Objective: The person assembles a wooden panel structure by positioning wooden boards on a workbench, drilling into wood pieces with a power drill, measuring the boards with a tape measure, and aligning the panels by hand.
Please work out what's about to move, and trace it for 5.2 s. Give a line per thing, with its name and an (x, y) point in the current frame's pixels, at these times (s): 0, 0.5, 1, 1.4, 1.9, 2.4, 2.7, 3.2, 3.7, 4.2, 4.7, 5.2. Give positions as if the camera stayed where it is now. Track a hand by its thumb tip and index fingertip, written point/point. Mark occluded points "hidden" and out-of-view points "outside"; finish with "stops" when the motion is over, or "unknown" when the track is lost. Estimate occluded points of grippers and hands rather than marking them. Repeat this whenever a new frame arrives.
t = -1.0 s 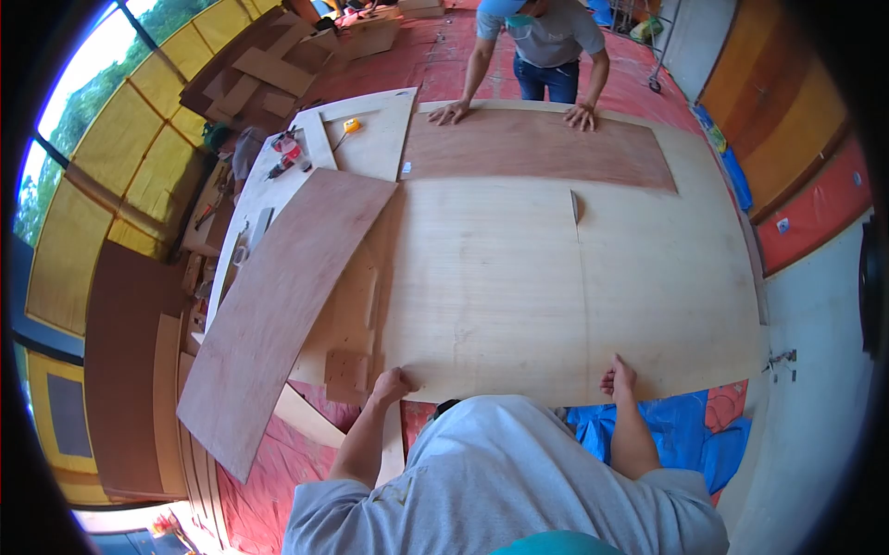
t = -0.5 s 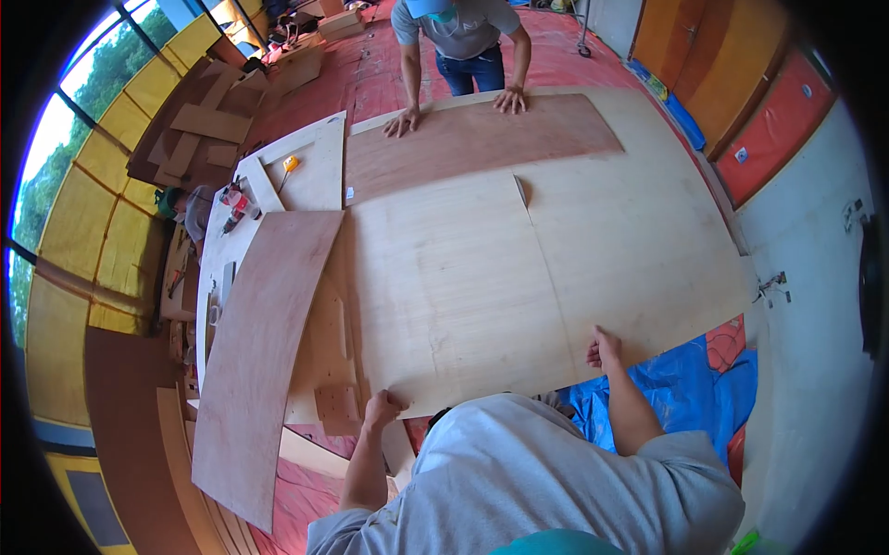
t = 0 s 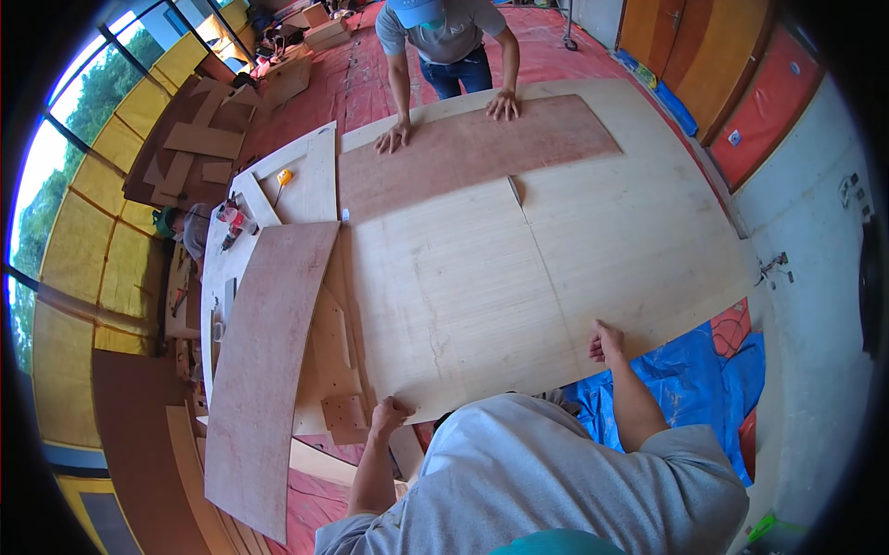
large brown plywood panel: (451, 155) (451, 155) (451, 155) (485, 180) (490, 192) (489, 189) (488, 187) (462, 205) (448, 210) (415, 229) (389, 267) (401, 293)
long reddish plywood board: (267, 364) (267, 364) (267, 364) (267, 364) (267, 364) (267, 364) (267, 364) (267, 364) (267, 364) (267, 364) (254, 333) (272, 300)
left hand: (413, 411)/(402, 412) (414, 412)/(404, 413) (449, 283)/(437, 279) (445, 216)/(417, 214) (447, 215)/(414, 218) unknown
right hand: (596, 320)/(593, 340) (597, 321)/(594, 340) (600, 271)/(606, 279) (573, 182)/(586, 170) (568, 180)/(584, 168) unknown

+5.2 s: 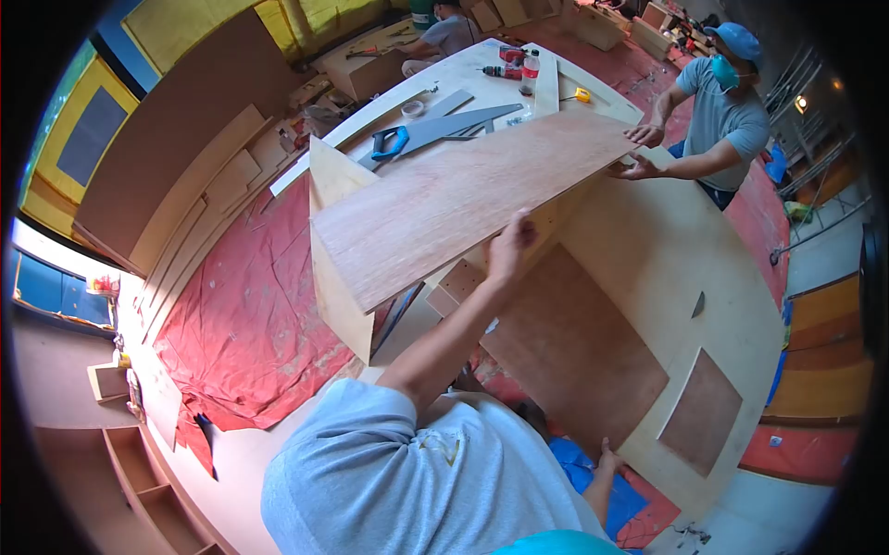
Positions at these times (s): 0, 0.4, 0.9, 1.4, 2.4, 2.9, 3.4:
large brown plywood panel: (576, 347) (578, 367) (641, 437) (617, 427) (514, 367) (548, 349) (580, 347)
small brown plywood offcut: (702, 412) (702, 412) (702, 412) (691, 417) (659, 456) (636, 460) (488, 542)
long reddish plywood board: (472, 187) (551, 160) (734, 233) stops
left hand: (521, 211)/(531, 220) (621, 215)/(615, 204) (670, 380)/(672, 351) (658, 383)/(630, 369) (502, 325)/(459, 335) (564, 313)/(512, 310) (616, 328)/(571, 308)
right hand: (605, 438)/(616, 443) (596, 459)/(595, 459) (625, 505)/(618, 513) (685, 427)/(684, 425) (647, 488)/(659, 498) (622, 521)/(621, 515) outside

